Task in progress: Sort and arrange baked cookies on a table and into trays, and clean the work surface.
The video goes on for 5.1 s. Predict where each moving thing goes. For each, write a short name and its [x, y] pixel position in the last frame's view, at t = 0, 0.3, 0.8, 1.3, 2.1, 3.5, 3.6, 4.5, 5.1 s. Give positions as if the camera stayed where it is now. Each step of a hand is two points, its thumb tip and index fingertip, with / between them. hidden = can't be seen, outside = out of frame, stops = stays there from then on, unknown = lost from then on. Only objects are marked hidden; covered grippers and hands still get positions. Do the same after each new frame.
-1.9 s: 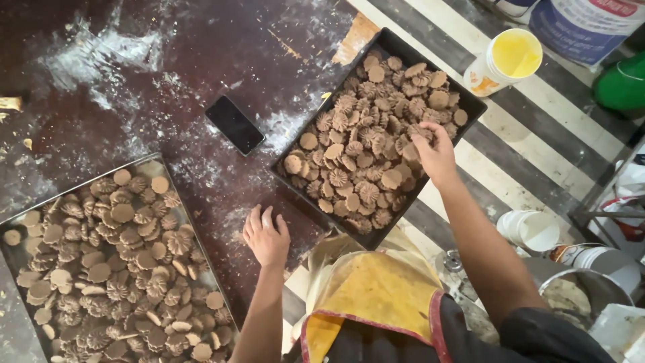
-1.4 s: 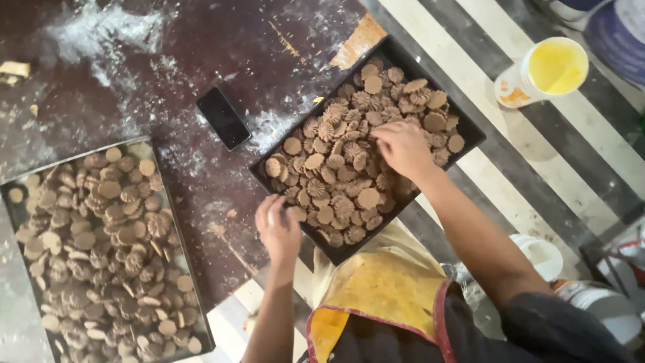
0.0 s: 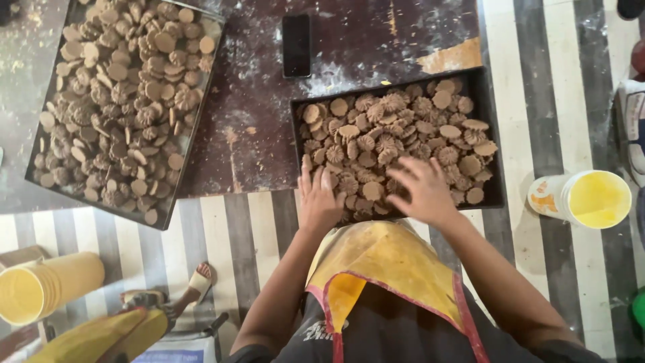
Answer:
left hand: [343, 195]/[325, 169] [348, 198]/[344, 174] [355, 206]/[340, 177] [356, 211]/[351, 191] [331, 182]/[319, 157] [308, 177]/[296, 158] [332, 173]/[312, 149] [286, 199]/[268, 187] [259, 322]/[260, 326]
right hand: [391, 194]/[395, 167] [372, 203]/[367, 174] [370, 179]/[362, 166] [372, 196]/[372, 182] [374, 164]/[373, 144] [408, 127]/[411, 110] [393, 139]/[400, 112] [350, 151]/[355, 117] [270, 265]/[266, 268]

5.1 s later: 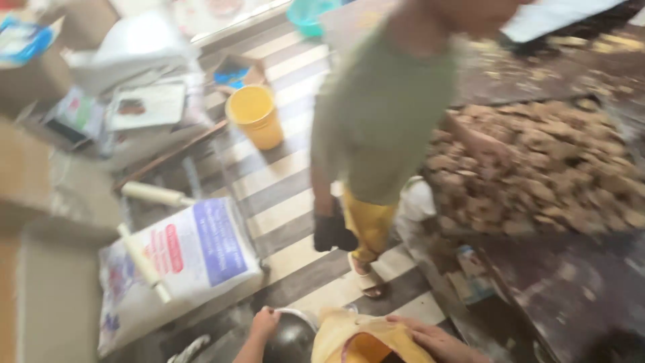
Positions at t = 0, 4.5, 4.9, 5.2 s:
metal dough scraper with wooden handle: hidden [251, 184] [348, 65] [363, 32]
left hand: [281, 308]/[273, 308] [267, 182]/[262, 188] [333, 69]/[333, 70] [354, 34]/[355, 37]
right hand: [408, 329]/[389, 320] [364, 235]/[369, 239] [347, 178]/[356, 189] [394, 95]/[408, 97]

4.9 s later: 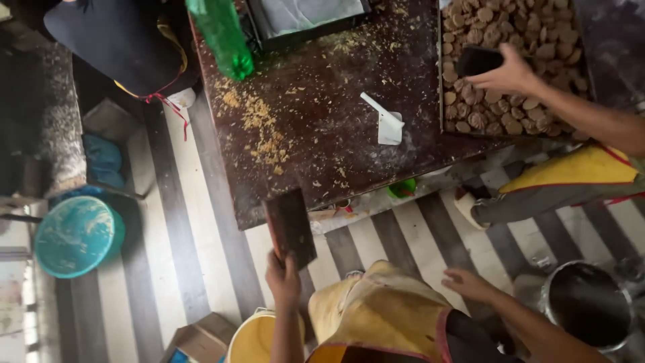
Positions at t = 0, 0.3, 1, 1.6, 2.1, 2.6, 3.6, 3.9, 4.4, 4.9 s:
metal dough scraper with wooden handle: [290, 228] [239, 182] [260, 160] [343, 129] [390, 111] [392, 96] [285, 80] [334, 72] [406, 45] [345, 142]
dark green smartphone: hidden hidden hidden hidden outside outside [537, 155] [520, 198] [507, 220] [506, 223]
white plastic scraper card: [390, 129] [390, 129] [390, 129] [390, 129] hidden hidden [267, 78] [288, 96] stops
white plastic tube: [379, 108] [379, 108] [379, 108] hidden hidden [377, 82] [284, 47] [262, 22] stops
left hand: [289, 255]/[285, 255] [237, 198]/[237, 198] [255, 175]/[254, 172] [343, 146]/[335, 136] [388, 128]/[382, 126] [392, 116]/[378, 114] [287, 93]/[280, 98] [325, 82]/[319, 79] [381, 41]/[387, 41] [330, 142]/[338, 135]
right hand: [438, 282]/[439, 271] [376, 185]/[386, 168] [495, 62]/[528, 54] outside outside unknown

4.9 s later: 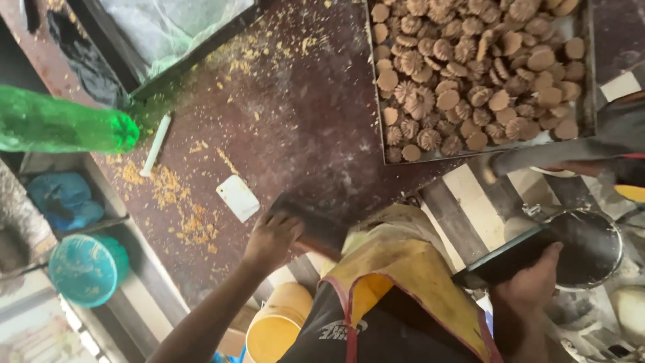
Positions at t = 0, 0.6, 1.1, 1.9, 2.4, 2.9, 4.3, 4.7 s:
metal dough scraper with wooden handle: [310, 228] [296, 198] [358, 175] [401, 139] [411, 68] [441, 24] [403, 137] [332, 141]
dark green smartphone: [506, 257] [509, 242] [571, 223] [614, 209] [600, 196] [575, 144] outside outside
large metal tray of cookies: [479, 66] [479, 66] [479, 66] [490, 30] outside outside outside outside
left hand: [296, 238]/[301, 224] [298, 220]/[292, 218] [360, 192]/[347, 185] [412, 140]/[401, 137] [430, 80]/[420, 80] [469, 30]/[444, 19] [420, 139]/[417, 146] [338, 135]/[317, 157]
right hand: [558, 245]/[531, 227] [526, 206]/[503, 206] [575, 187]/[550, 183] [623, 169]/[596, 163] [611, 175]/[584, 170] [578, 132]/[561, 130] outside outside/[643, 1]

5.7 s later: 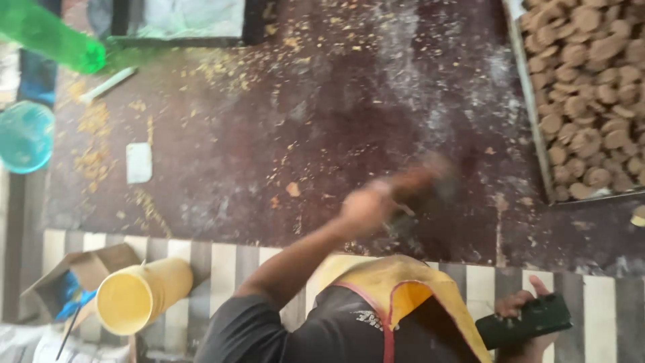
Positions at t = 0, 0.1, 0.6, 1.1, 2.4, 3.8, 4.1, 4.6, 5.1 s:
metal dough scraper with wooden handle: [413, 194] [334, 154] [375, 186] [274, 237] [346, 43] [531, 37] [618, 107] [447, 156] outside
dark green smartphone: [524, 322] [530, 328] [564, 270] [609, 322] [551, 258] outside outside outside outside
left hand: [384, 201]/[389, 198] [313, 179]/[313, 179] [359, 194]/[356, 194] [285, 251]/[274, 246] [342, 56]/[326, 51] [520, 53]/[501, 19] [595, 124]/[581, 99] [462, 162]/[443, 162] outside/[619, 184]
right hand: [553, 303]/[531, 283] [556, 310]/[537, 292] [576, 240]/[542, 222] [625, 293]/[582, 283] [584, 247]/[542, 227] [635, 307]/[615, 296] outside outside outside

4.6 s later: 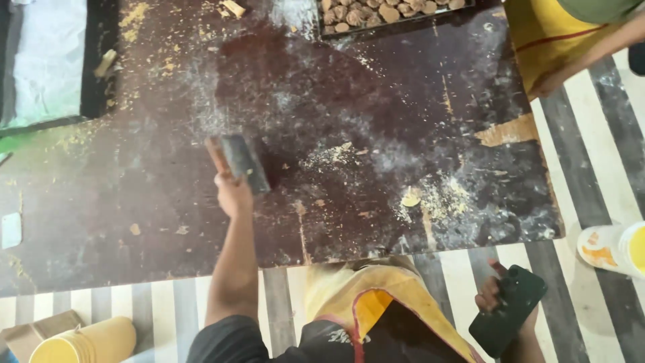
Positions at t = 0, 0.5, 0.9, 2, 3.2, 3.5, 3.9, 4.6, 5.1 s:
metal dough scraper with wooden handle: [239, 166] [444, 176] [231, 234] [351, 252] [382, 95] [505, 151] [285, 181] [356, 206] [417, 209]
dark green smartphone: [508, 311] [511, 304] [512, 340] outside [509, 314] [535, 313] [588, 329] [606, 244] [570, 236]
left hand: [252, 171]/[241, 172] [415, 175]/[412, 179] [248, 245]/[237, 241] [327, 245]/[351, 240] [382, 107]/[368, 103] [482, 162]/[472, 155] [301, 188]/[290, 192] [356, 223]/[357, 218] [413, 244]/[400, 241]
right hand: [525, 275]/[491, 264] [522, 267]/[490, 255] [530, 305]/[494, 293] outside/[483, 344] [531, 291]/[505, 273] [553, 281]/[524, 265] [611, 299]/[570, 281] [621, 231]/[568, 219] [571, 211]/[535, 210]

